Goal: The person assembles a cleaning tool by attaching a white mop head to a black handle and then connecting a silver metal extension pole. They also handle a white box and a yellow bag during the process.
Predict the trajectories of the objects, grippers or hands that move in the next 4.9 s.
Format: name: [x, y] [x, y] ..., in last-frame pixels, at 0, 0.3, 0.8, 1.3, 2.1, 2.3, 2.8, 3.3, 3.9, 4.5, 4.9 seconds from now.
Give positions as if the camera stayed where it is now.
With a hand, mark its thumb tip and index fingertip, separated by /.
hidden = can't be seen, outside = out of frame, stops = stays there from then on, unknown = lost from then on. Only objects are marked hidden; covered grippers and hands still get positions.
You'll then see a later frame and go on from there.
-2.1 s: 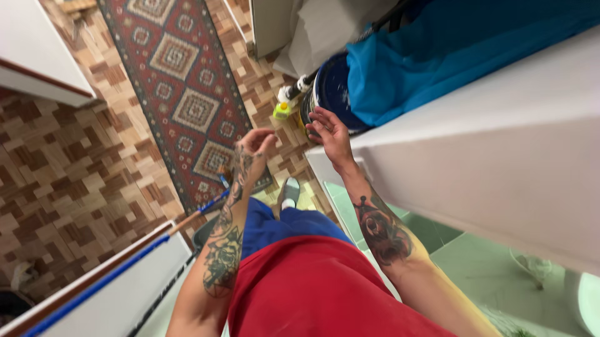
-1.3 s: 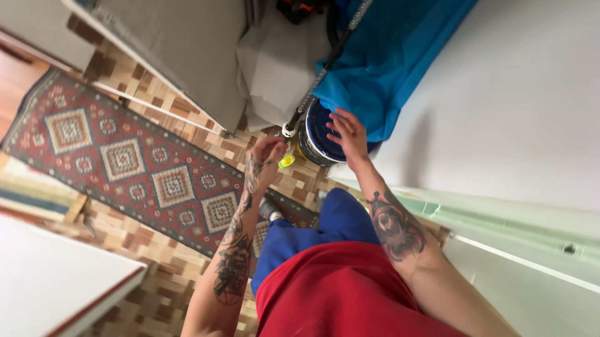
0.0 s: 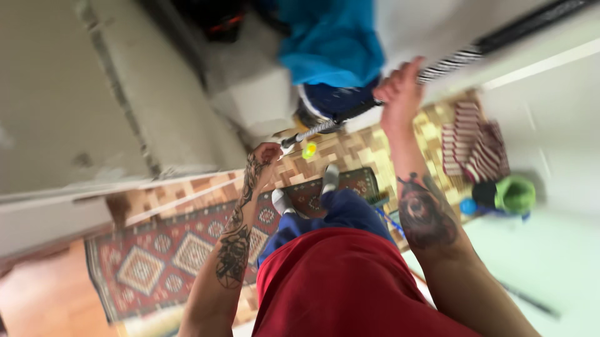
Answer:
white string mop with black patterned handle: [375, 101] [461, 217] outside outside [465, 271] [478, 317] [493, 334] [502, 275] outside [493, 288] [495, 297]
white cardboard mop sleeve: [284, 148] [294, 188] [375, 213] [401, 194] [460, 215] [472, 232] [487, 231] [507, 218] [500, 231] [489, 237] [482, 240]
left hand: [279, 150]/[279, 146] [353, 202]/[358, 179] [412, 297]/[428, 295] outside [446, 237]/[442, 229] [492, 252]/[517, 252] [512, 243]/[512, 238] [503, 268]/[504, 257] [523, 235]/[533, 232] [496, 248]/[497, 244] [517, 253]/[516, 233]
right hand: [421, 60]/[404, 84] outside/[546, 244] outside outside [463, 270]/[481, 263] [470, 271]/[500, 269] [486, 277]/[517, 274] [505, 276]/[528, 273] [495, 283]/[524, 278] [495, 288]/[509, 280] [487, 290]/[503, 282]

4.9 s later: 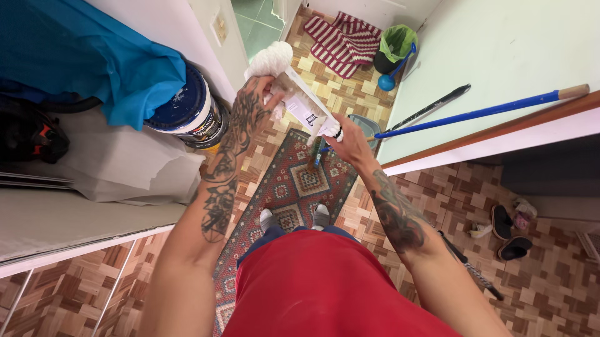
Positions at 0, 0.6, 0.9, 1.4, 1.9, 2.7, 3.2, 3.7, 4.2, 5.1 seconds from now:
white string mop with black patterned handle: [337, 133] [336, 130] [336, 134] [336, 132] [330, 122] [317, 98] [309, 91] [311, 64] [317, 54] [312, 61]
white cardboard mop sleeve: [300, 105] [310, 102] [304, 107] [304, 108] [298, 96] [287, 71] [284, 63] [285, 38] [287, 25] [261, 1]
left hand: [284, 93]/[273, 82] [303, 96]/[293, 98] [293, 109]/[281, 102] [299, 113]/[286, 111] [299, 118]/[296, 104] [289, 93]/[284, 82] [276, 91]/[276, 84] [297, 78]/[291, 68] [303, 56]/[293, 47] [262, 20]/[260, 11]
right hand: [325, 135]/[330, 116] [328, 132]/[329, 119] [324, 135]/[328, 120] [325, 135]/[329, 116] [324, 127]/[327, 113] [311, 100]/[307, 98] [301, 89]/[305, 82] [300, 65]/[303, 53] [308, 51]/[311, 48] [313, 53]/[311, 61]

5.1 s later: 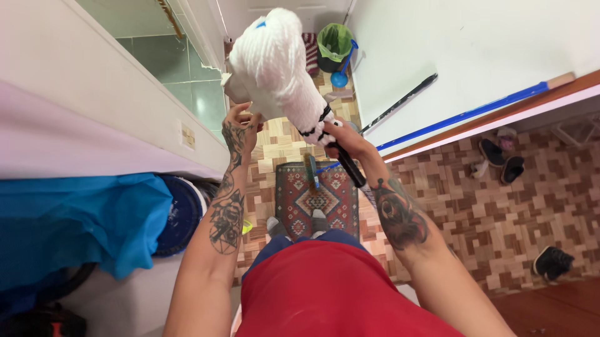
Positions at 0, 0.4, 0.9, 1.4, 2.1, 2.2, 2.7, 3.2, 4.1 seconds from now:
white string mop with black patterned handle: [323, 131] [336, 140] [353, 148] [346, 125] [331, 140] [333, 141] [341, 109] [338, 104] [376, 63]
white cardboard mop sleeve: [251, 96] [252, 113] [266, 105] [272, 98] [370, 20] stops
left hand: [259, 112]/[251, 104] [248, 130]/[252, 133] [263, 117]/[265, 120] [269, 91]/[270, 97] [271, 73]/[269, 77] [270, 79]/[269, 83] [322, 85]/[323, 74] [317, 90]/[323, 69] [398, 56]/[392, 46]
right hand: [322, 124]/[321, 130] [336, 133]/[335, 135] [346, 112]/[345, 118] [340, 110]/[338, 119] [330, 125]/[324, 135] [332, 124]/[327, 134] [324, 92]/[330, 95] [327, 97]/[327, 81] [328, 114]/[329, 113]

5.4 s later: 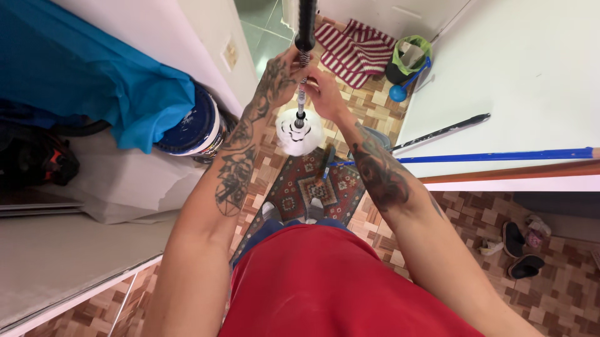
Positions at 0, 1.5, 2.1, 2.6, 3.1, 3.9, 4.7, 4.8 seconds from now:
white string mop with black patterned handle: [303, 84] [286, 110] [230, 145] [197, 207] [162, 237] [142, 221] [124, 219] [120, 216]
left hand: [315, 69]/[307, 54] [289, 106]/[280, 98] [237, 150]/[222, 149] [199, 213]/[191, 208] [154, 227]/[138, 229] [127, 231]/[114, 230] [92, 216]/[83, 221] [91, 214]/[82, 220]
right hand: [302, 87]/[298, 76] [286, 121]/[281, 112] [193, 149]/[190, 140] [124, 215]/[147, 210] [62, 278]/[85, 264] [94, 253]/[82, 232] [133, 170]/[130, 166] [136, 164]/[133, 159]

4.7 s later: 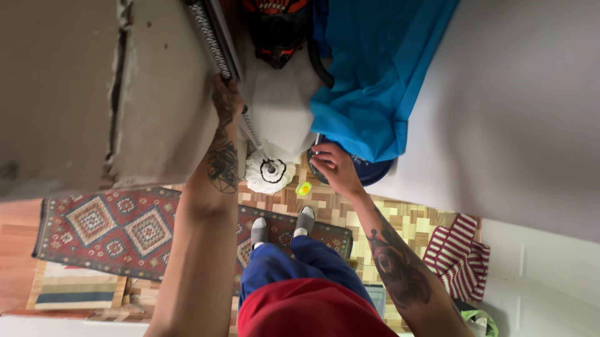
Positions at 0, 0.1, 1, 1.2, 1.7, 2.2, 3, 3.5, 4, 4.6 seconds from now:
white string mop with black patterned handle: [236, 101] [242, 94] [455, 236] stops
left hand: [237, 83]/[229, 76] [239, 83]/[230, 76] [262, 179]/[258, 173] [268, 174]/[264, 167] [311, 178]/[307, 171] [336, 182]/[335, 175] [350, 120]/[346, 113] outside outside outside
right hand: [313, 161]/[315, 150] [320, 161]/[322, 150] [329, 192]/[331, 184] [334, 195]/[336, 187] [365, 200]/[365, 192] [387, 204]/[387, 194] [406, 137]/[405, 129] [427, 16]/outside outside outside

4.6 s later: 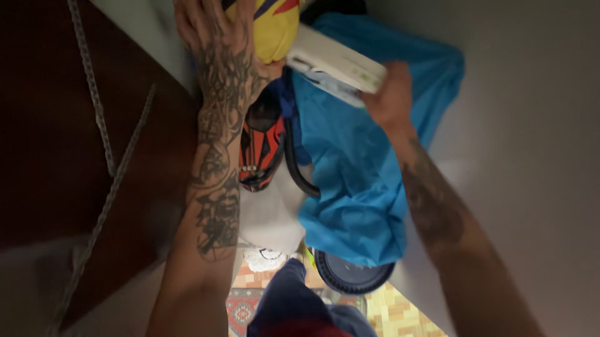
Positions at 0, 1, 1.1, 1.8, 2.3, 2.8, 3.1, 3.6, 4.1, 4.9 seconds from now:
yellow bag with blue straps: [262, 26] [302, 197] [304, 208] outside stops
white product box: [335, 66] [390, 257] [388, 273] [346, 327] [360, 321] [351, 328] [352, 323] [341, 335] [337, 310] [317, 264]
white electric scrubber handle: hidden hidden hidden [326, 310] [343, 311] [334, 310] outside outside outside outside
right hand: [362, 93]/[380, 70] [397, 317]/[427, 317] [397, 333]/[428, 332] outside outside outside outside outside outside outside

